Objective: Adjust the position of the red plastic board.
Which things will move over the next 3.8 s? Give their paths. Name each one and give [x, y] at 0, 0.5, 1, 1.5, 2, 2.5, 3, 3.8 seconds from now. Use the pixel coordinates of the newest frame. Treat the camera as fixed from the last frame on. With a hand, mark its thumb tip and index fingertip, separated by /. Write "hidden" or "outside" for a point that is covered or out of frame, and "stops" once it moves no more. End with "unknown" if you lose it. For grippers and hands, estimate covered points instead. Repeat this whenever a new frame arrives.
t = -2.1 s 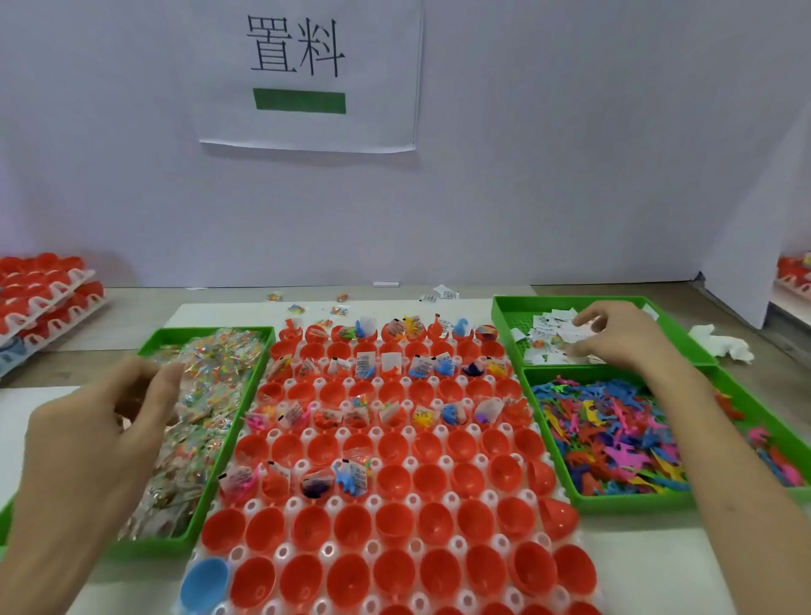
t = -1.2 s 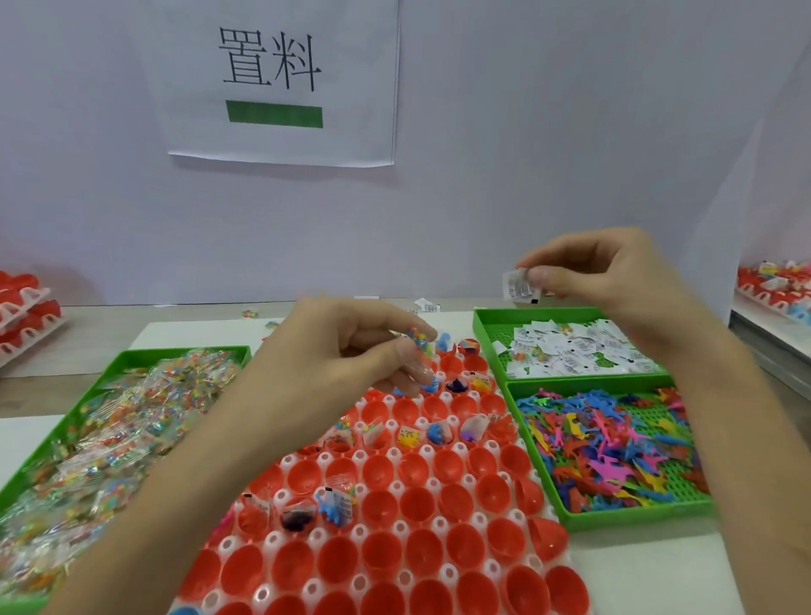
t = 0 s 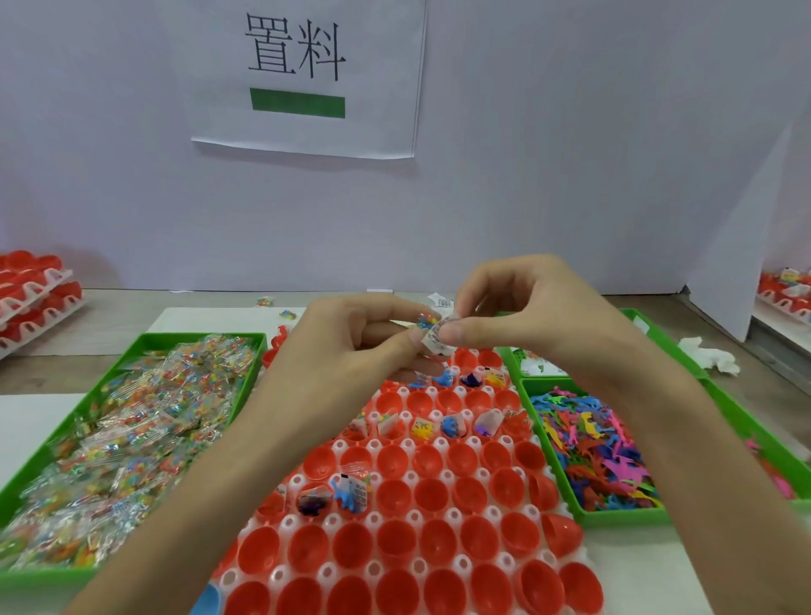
clear candy packet: [427, 326] hidden hidden hidden [409, 339] hidden hidden hidden
small white sachet: [440, 339] [446, 354] [437, 341] [439, 350] [438, 345] [430, 329] [422, 298] [406, 318]
green plastic toy: hidden hidden hidden hidden [515, 336] [444, 332] [431, 300] [409, 317]
left hand: [425, 330]/[444, 320] [436, 362]/[455, 342] [427, 346]/[446, 339] [429, 358]/[442, 342] [431, 353]/[437, 332] [429, 339]/[440, 318] [417, 308]/[431, 282] [406, 329]/[414, 281]
right hand: [439, 337]/[455, 325] [468, 326]/[467, 323] [550, 414]/[553, 413] [562, 380]/[562, 384] [496, 319]/[479, 308] [426, 309]/[444, 297] [427, 270]/[434, 276] [416, 317]/[414, 298]

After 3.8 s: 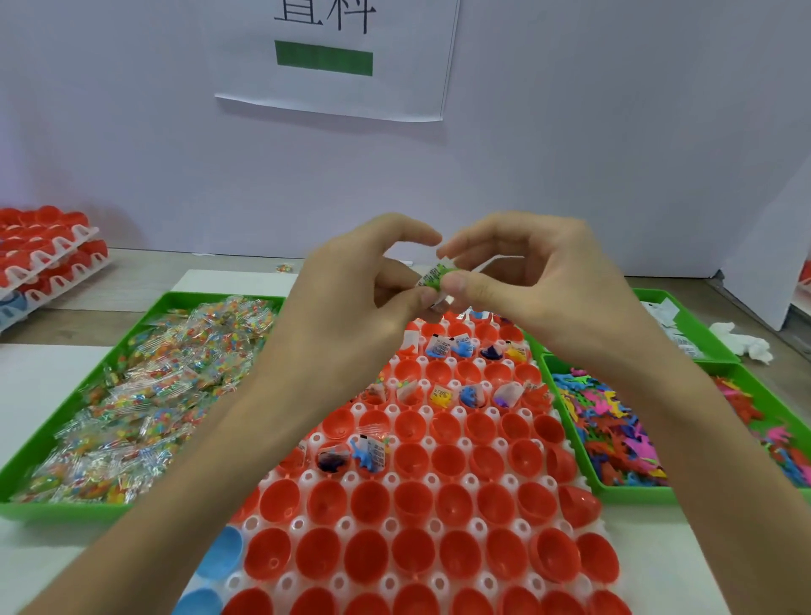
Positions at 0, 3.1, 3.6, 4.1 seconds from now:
small white sachet: [433, 279] hidden hidden [419, 456]
green plastic toy: [436, 278] hidden hidden [407, 453]

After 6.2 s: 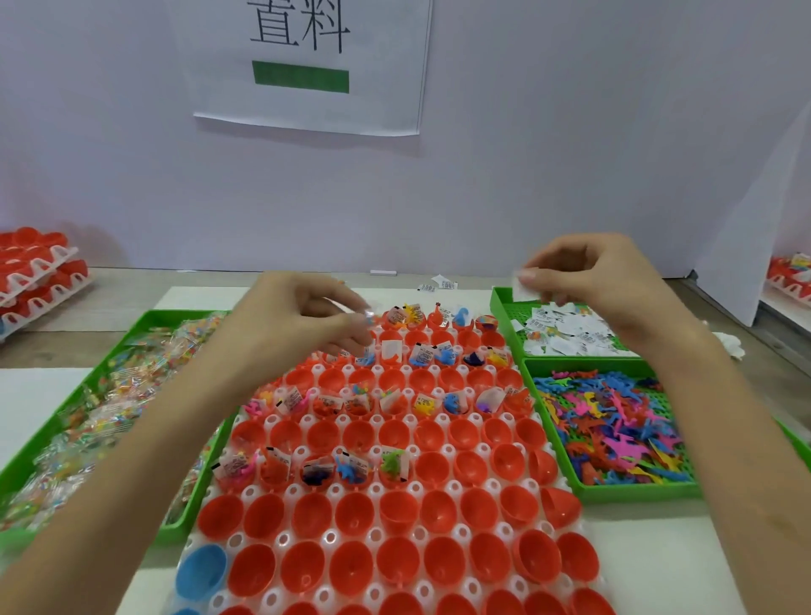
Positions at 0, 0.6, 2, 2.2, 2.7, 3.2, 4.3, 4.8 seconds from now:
clear candy packet: [365, 316] [415, 305] hidden hidden hidden hidden hidden hidden
small white sachet: [525, 285] [432, 307] [426, 314] [437, 317] [409, 256] [412, 259] [424, 450] [425, 464]
blue plastic toy: hidden hidden [545, 339] [488, 300] [415, 271] [421, 268] [431, 452] [431, 465]
left hand: [367, 319]/[367, 313] [436, 320]/[433, 308] [418, 316]/[409, 324] [426, 320]/[420, 330] [399, 278]/[421, 267] [408, 282]/[425, 278] [428, 396]/[429, 395] [387, 337]/[384, 346]
right hand: [516, 282]/[522, 275] [428, 296]/[441, 295] [547, 338]/[554, 342] [495, 292]/[494, 298] [422, 269]/[425, 280] [430, 263]/[434, 276] [430, 448]/[439, 437] [419, 465]/[432, 450]

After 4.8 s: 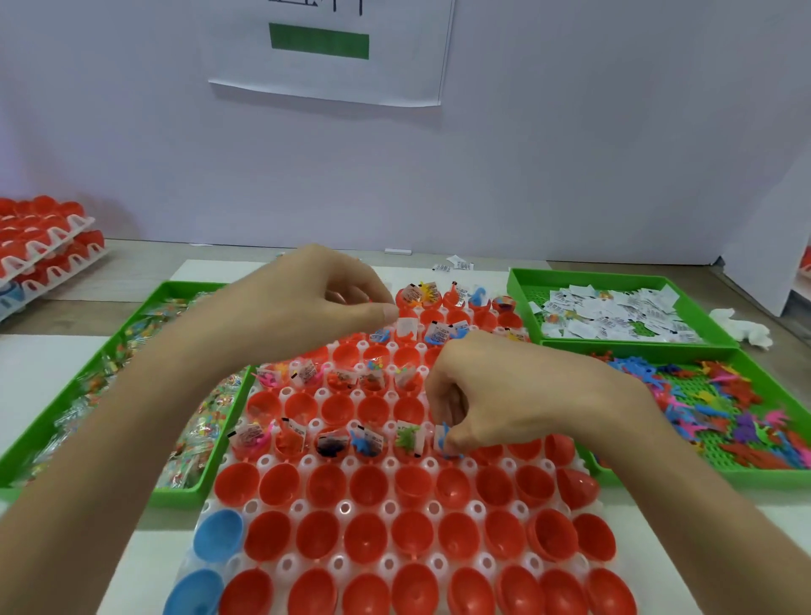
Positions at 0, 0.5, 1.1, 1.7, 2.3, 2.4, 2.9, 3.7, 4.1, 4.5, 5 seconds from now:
clear candy packet: hidden hidden hidden [264, 299] [408, 290] [383, 287] [445, 253] hidden hidden hidden hidden
small white sachet: hidden hidden hidden hidden [563, 288] [547, 275] [472, 267] [558, 358] outside outside outside
left hand: [406, 310]/[402, 320] [330, 273]/[326, 282] [245, 337]/[229, 335] [267, 293]/[251, 296] [413, 290]/[405, 294] [430, 291]/[422, 298] [466, 266]/[445, 269] [560, 385]/[552, 365] outside outside outside
right hand: [434, 441]/[447, 427] [424, 414]/[441, 406] [586, 321]/[581, 315] [583, 332]/[575, 326] [567, 276]/[552, 286] [541, 267]/[538, 275] [467, 253]/[482, 253] [574, 350]/[548, 334] [660, 366]/[649, 368] [645, 413]/[640, 383] [674, 411]/[678, 403]

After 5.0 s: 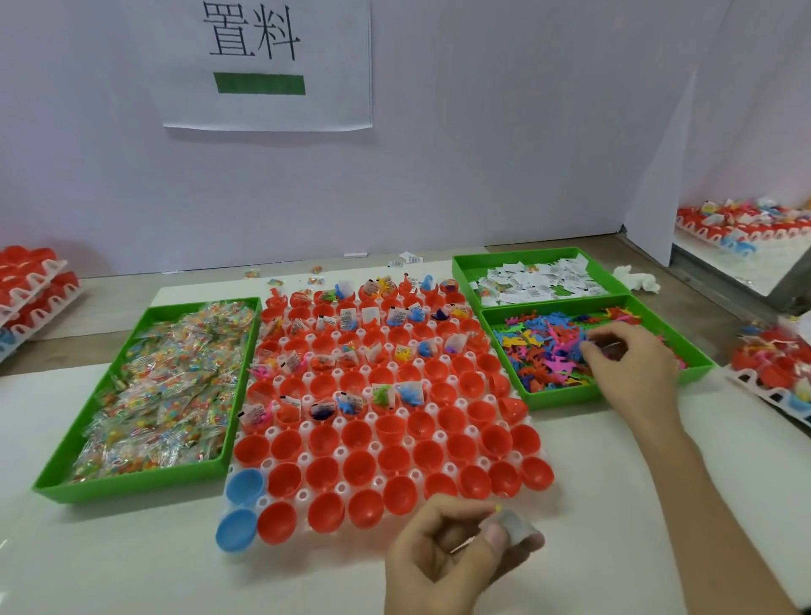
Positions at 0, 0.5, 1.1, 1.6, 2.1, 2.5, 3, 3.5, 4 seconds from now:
small white sachet: [509, 526] [512, 519] [489, 515] [476, 508] [463, 514] [474, 521] [493, 388] hidden hidden
blue plastic toy: [579, 347] [591, 324] [566, 321] [513, 490] [467, 494] [476, 512] [497, 376] [446, 383] [443, 388]
left hand: [498, 548]/[501, 538] [513, 541]/[517, 529] [498, 541]/[500, 526] [483, 528]/[478, 515] [480, 525]/[473, 494] [499, 541]/[477, 516] [469, 536]/[472, 502] [470, 545]/[492, 536] [468, 544]/[488, 537]
right hand: [583, 346]/[584, 339] [600, 322]/[600, 316] [566, 320]/[569, 315] [521, 504]/[529, 497] [462, 501]/[485, 506] [471, 539]/[481, 485] [498, 388]/[498, 382] [437, 385]/[444, 382] [429, 398]/[434, 385]

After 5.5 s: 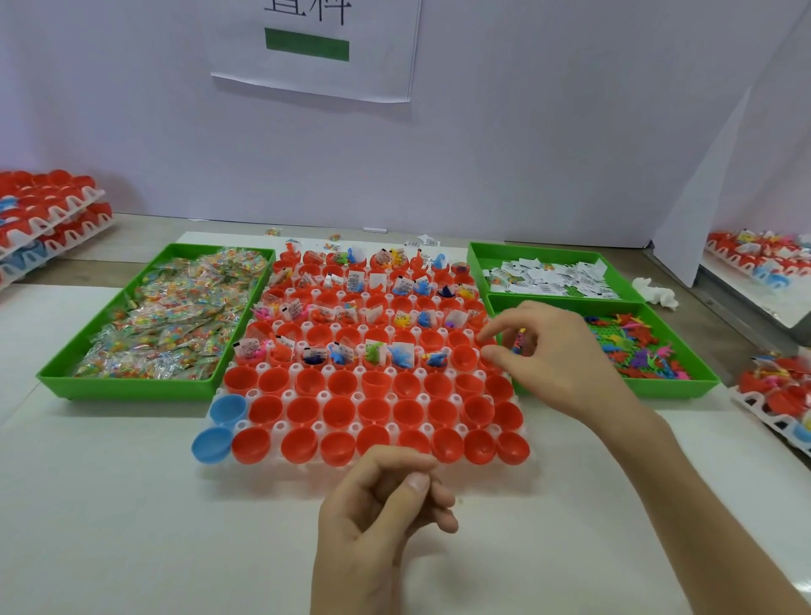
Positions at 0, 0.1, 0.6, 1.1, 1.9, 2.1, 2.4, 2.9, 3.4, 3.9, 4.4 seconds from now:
clear candy packet: hidden hidden hidden hidden hidden hidden hidden hidden [239, 272] [335, 264] [450, 256]
small white sachet: hidden hidden hidden hidden hidden hidden hidden hidden [567, 283] [542, 276] [471, 268]
left hand: [437, 497]/[443, 479] [441, 493]/[444, 483] [425, 489]/[446, 484] [438, 495]/[444, 480] [231, 283]/[245, 270] [246, 297]/[247, 285] [233, 279]/[230, 267] [228, 280]/[229, 265] [240, 281]/[241, 268] [320, 265]/[333, 252] [446, 242]/[465, 240]
right hand: [478, 351]/[475, 345] [459, 360]/[457, 354] [469, 358]/[464, 352] [452, 367]/[452, 365] [548, 271]/[539, 272] [540, 281]/[541, 271] [548, 289]/[539, 290] [535, 291]/[537, 285] [561, 280]/[569, 269] [540, 268]/[548, 260] [468, 257]/[480, 249]

